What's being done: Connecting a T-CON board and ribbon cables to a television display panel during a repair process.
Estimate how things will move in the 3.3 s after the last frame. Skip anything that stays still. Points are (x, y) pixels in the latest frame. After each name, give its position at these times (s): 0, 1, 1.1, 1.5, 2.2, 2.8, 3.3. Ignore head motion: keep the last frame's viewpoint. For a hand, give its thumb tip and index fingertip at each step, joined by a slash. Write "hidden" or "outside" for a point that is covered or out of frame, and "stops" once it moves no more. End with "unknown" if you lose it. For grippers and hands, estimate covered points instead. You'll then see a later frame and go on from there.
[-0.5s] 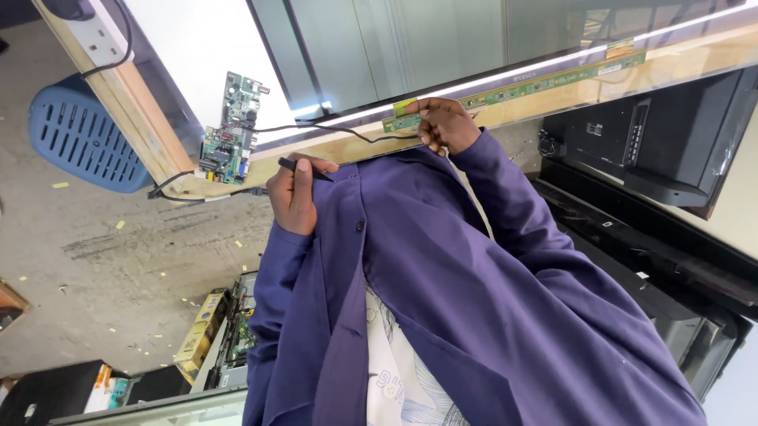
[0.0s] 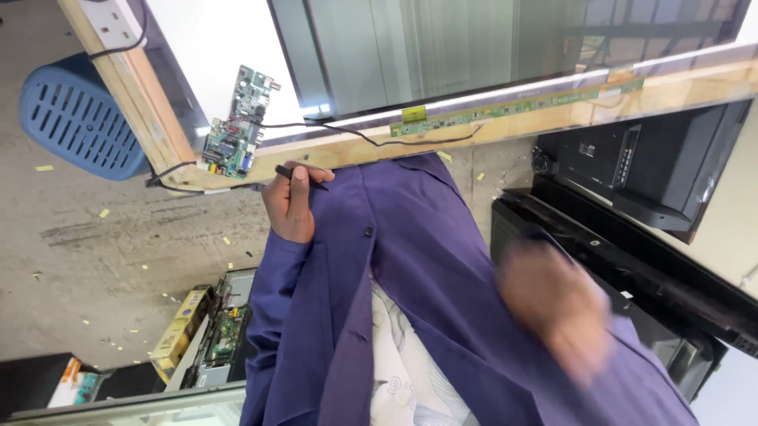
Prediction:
thin black hand tool: (301, 178) (321, 155) (321, 156) (323, 156) stops
left hand: (299, 163)/(325, 172) (319, 148)/(340, 163) (319, 148)/(341, 163) (323, 149)/(343, 164) (328, 151)/(346, 167) (328, 150)/(345, 167) (334, 150)/(344, 167)
right hand: (476, 227)/(476, 219) (507, 208)/(501, 236) (505, 210)/(499, 237) (487, 168)/(494, 192) (415, 166)/(443, 185) (487, 171)/(478, 179) (489, 203)/(491, 210)

